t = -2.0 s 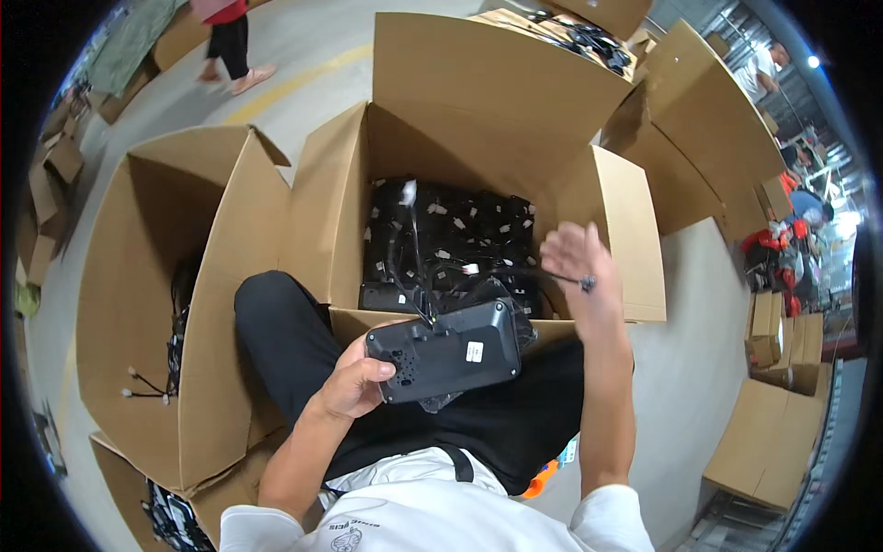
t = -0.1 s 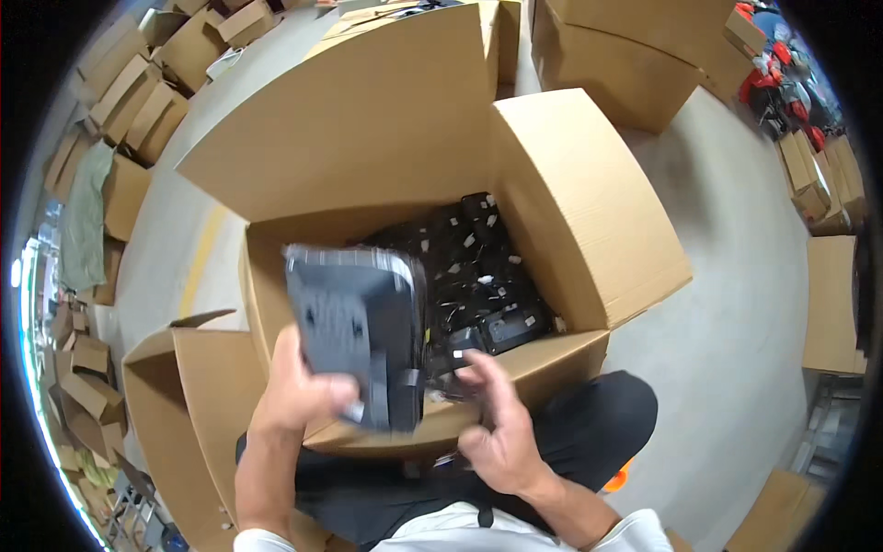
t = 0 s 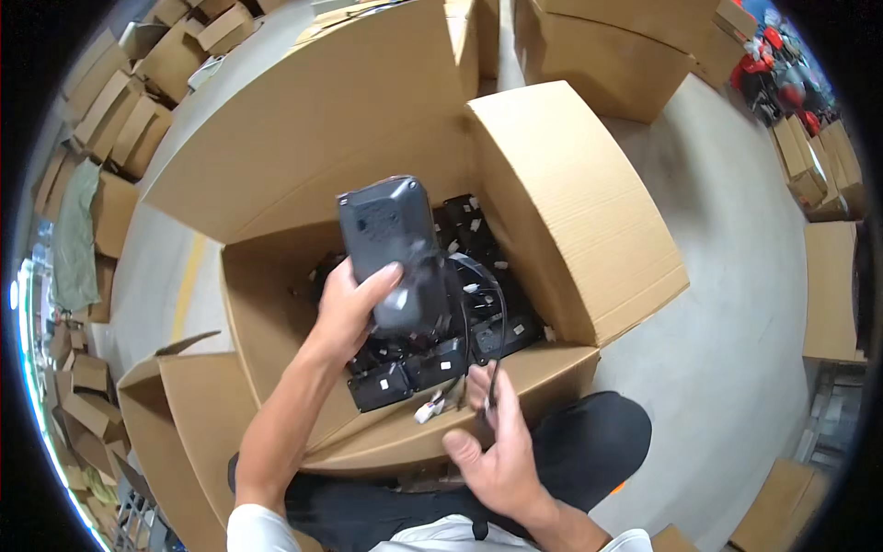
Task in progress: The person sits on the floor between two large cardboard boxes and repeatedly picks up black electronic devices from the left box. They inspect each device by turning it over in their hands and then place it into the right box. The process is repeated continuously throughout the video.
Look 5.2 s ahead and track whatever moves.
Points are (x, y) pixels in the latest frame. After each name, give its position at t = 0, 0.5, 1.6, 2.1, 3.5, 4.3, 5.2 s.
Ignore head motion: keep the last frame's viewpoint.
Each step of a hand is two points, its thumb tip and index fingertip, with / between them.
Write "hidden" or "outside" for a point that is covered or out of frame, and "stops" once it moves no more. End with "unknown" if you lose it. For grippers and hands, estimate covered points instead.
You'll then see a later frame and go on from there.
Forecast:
black electronic device pair with cables: (393, 255) (457, 206) (466, 209) stops
black electronic device with cables: hidden hidden hidden (225, 434) (167, 466) outside outside
black electronic device with cables: hidden hidden hidden hidden (194, 455) (189, 511) (251, 546)
left hand: (400, 273)/(402, 258) (474, 219)/(460, 224) (238, 431)/(220, 429) (228, 433)/(232, 432) (190, 467)/(189, 461) outside outside
right hand: (442, 441)/(492, 370) (459, 452)/(467, 413) (399, 402)/(413, 396) (403, 398)/(420, 391) (325, 421)/(332, 415) (193, 519)/(188, 506) outside/(245, 517)

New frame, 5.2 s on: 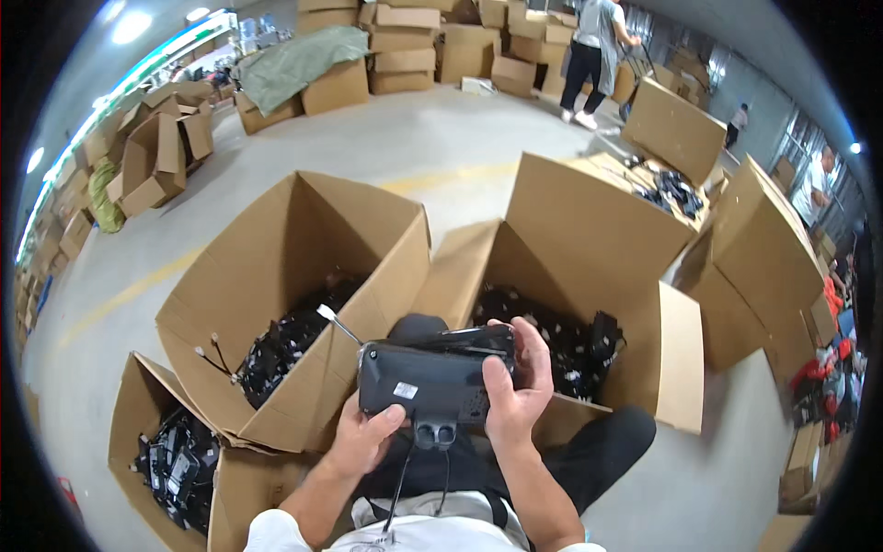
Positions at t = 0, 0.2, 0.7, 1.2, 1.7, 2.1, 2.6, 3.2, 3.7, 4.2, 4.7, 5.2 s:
black electronic device with cables: (430, 385) (435, 389) (492, 389) (543, 353) (559, 311) (572, 335) hidden hidden (587, 321) stops
black electronic device with cables: (462, 339) (463, 347) (493, 360) (540, 325) hidden hidden hidden hidden hidden hidden hidden hidden
black electronic device with cables: hidden hidden hidden hidden hidden hidden hidden hidden hidden hidden (368, 249) (490, 410)
black electronic device with cables: hidden hidden hidden hidden hidden hidden hidden hidden hidden hidden (356, 280) (470, 328)
left hand: (394, 401)/(398, 368) (384, 360)/(403, 360) (466, 387)/(449, 365) (521, 393)/(504, 352) (565, 311)/(558, 316) (577, 336)/(568, 339) (573, 288)/(564, 282) (312, 318)/(297, 315) (297, 338)/(299, 333) (315, 315)/(308, 323) (313, 209)/(318, 230) (473, 350)/(470, 357)
right hand: (481, 360)/(514, 318) (484, 360)/(499, 334) (524, 371)/(548, 349) (569, 349)/(589, 301) (602, 361)/(606, 358) (607, 378)/(606, 372) (569, 379)/(573, 367) (523, 411)/(514, 391) (530, 420)/(523, 397) (530, 413)/(531, 391) (438, 285)/(379, 295) (504, 338)/(475, 335)

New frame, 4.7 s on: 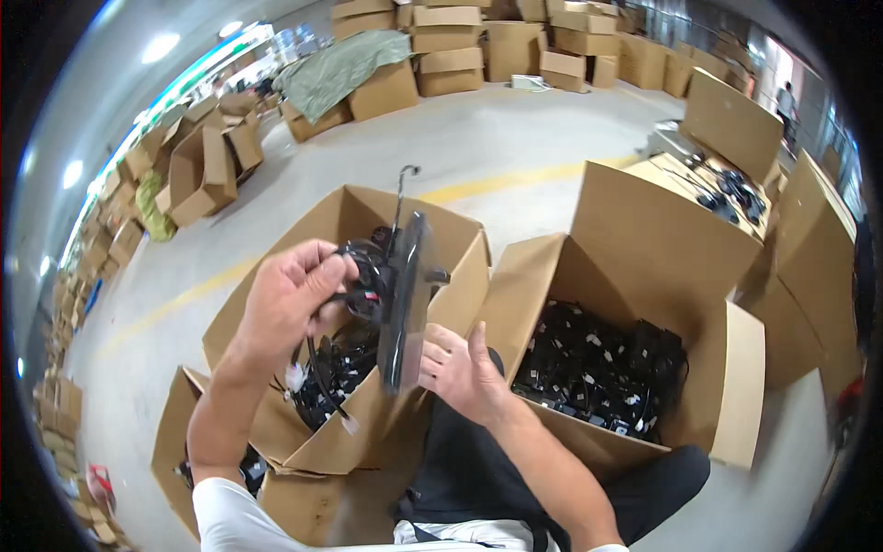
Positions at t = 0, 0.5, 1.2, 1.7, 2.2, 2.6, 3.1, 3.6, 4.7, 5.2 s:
black electronic device with cables: (404, 297) (533, 458) (450, 407) (542, 374) (549, 404) (571, 391) hidden hidden hidden hidden
black electronic device with cables: (392, 331) (522, 364) (596, 371) (529, 407) (537, 434) (571, 419) (631, 298) (614, 336) hidden hidden
left hand: (340, 256)/(348, 275) (521, 397)/(518, 402) (434, 407)/(425, 377) (502, 405)/(489, 366) (505, 415)/(501, 404) (547, 435)/(534, 404) (629, 297)/(620, 306) (614, 336)/(605, 338) (342, 365)/(313, 356) (326, 370)/(316, 373)
right hand: (487, 324)/(425, 328) (557, 374)/(526, 370) (588, 396)/(599, 387) (565, 433)/(593, 392) (561, 437)/(579, 412) (584, 419)/(609, 386) (646, 349)/(646, 348) (622, 358)/(632, 329) (579, 429)/(580, 409) (597, 419)/(601, 417)

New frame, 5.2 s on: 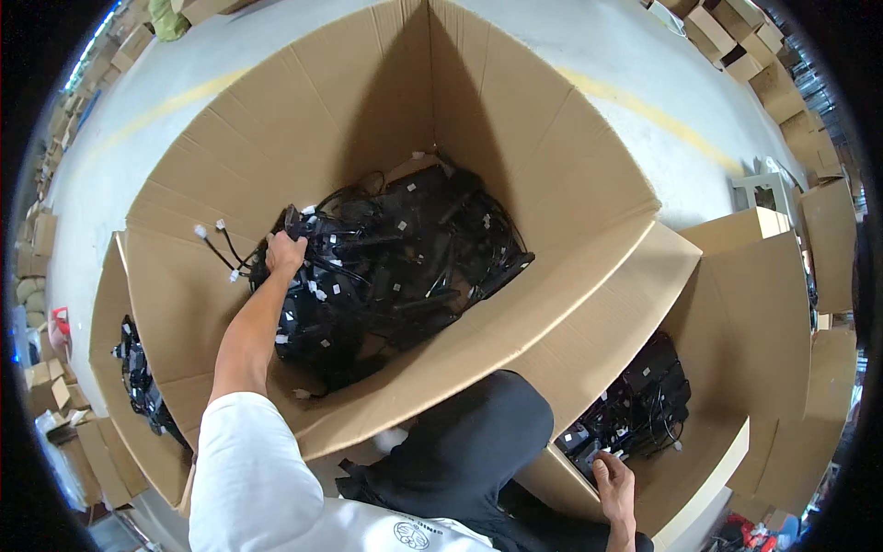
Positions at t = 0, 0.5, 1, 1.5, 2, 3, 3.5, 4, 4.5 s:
black electronic device with cables: (287, 235) (273, 200) (414, 489) (391, 502) (451, 526) (575, 535) outside (769, 407) (631, 331)
black electronic device with cables: hidden (273, 274) (425, 526) (390, 551) (383, 545) (603, 514) (620, 547) (780, 387) hidden
left hand: (303, 240)/(289, 239) (256, 191)/(265, 179) outside/(410, 449) (394, 541)/(413, 464) outside/(440, 456) outside/(590, 513) outside/(594, 519) (760, 429)/(746, 394) (628, 335)/(619, 317)
right hand: (596, 463)/(597, 456) (553, 435)/(559, 401) (545, 506)/(506, 436) (476, 505)/(452, 464) (519, 527)/(518, 485) (626, 506)/(610, 495) outside/(630, 531) (738, 478)/(738, 439) (642, 377)/(647, 369)

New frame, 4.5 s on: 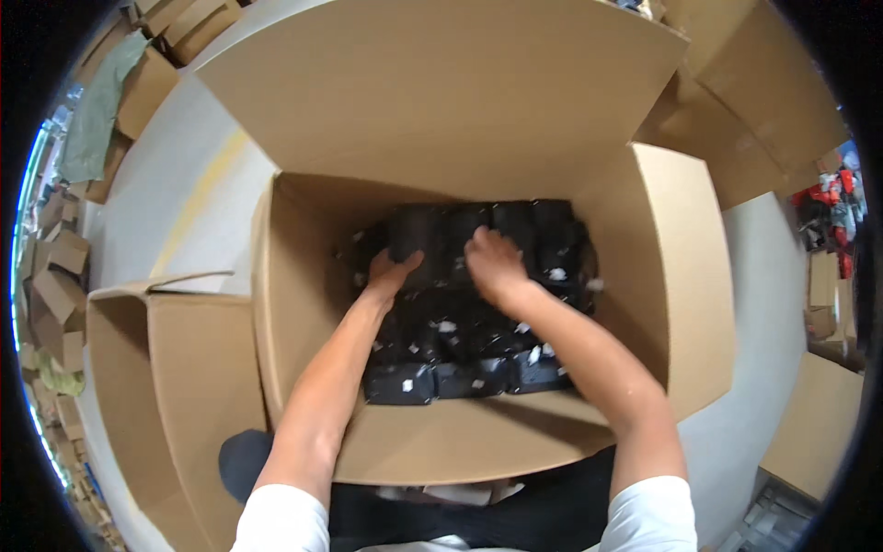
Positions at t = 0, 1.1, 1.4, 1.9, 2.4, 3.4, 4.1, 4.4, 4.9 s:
black electronic device with cables: hidden hidden hidden (172, 459) hidden hidden (495, 540) (422, 459) (394, 483)
black electronic device with cables: hidden hidden hidden hidden hidden hidden (267, 485) (433, 549) (422, 521)
left hand: (410, 254)/(396, 247) (203, 425)/(202, 429) (238, 422)/(226, 407) (150, 459)/(158, 460) unknown
right hand: (471, 264)/(468, 252) (398, 487)/(395, 446) (409, 475)/(402, 440) (398, 471)/(400, 437) unknown

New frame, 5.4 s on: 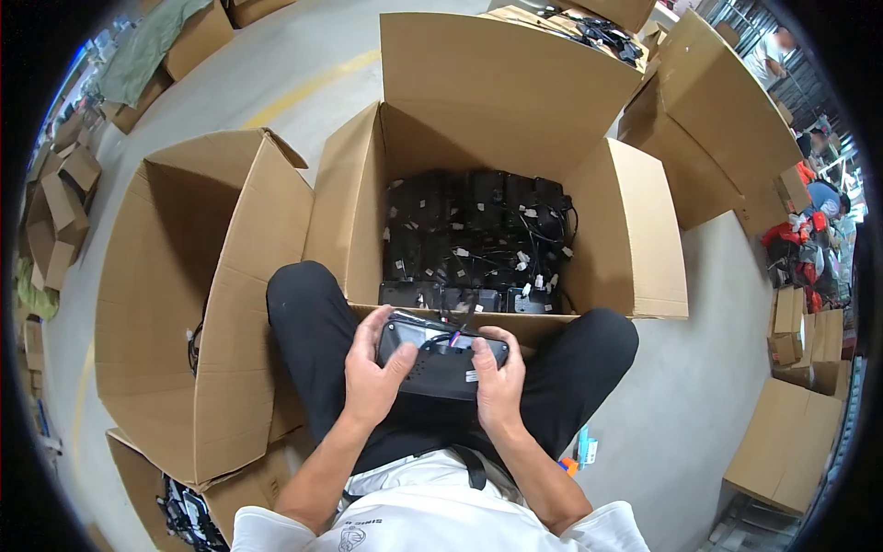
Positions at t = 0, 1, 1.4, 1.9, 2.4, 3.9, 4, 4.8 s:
black electronic device with cables: (435, 322) (450, 136) hidden hidden hidden hidden hidden hidden
black electronic device with cables: (441, 363) (457, 216) (407, 152) (402, 181) (411, 195) hidden hidden hidden
black electronic device with cables: hidden hidden hidden hidden hidden (235, 376) (224, 370) (132, 289)
left hand: (411, 346)/(395, 317) (456, 259)/(442, 236) (416, 161)/(401, 166) (414, 186)/(394, 188) (420, 205)/(389, 209) (222, 369)/(228, 351) (214, 360)/(220, 340) (96, 275)/(108, 247)
right hand: (474, 342)/(479, 334) (529, 257)/(543, 173) (436, 225)/(435, 224) (446, 223)/(443, 199) (465, 221)/(459, 195) (461, 332)/(462, 305) (459, 331)/(461, 305) (242, 192)/(255, 184)

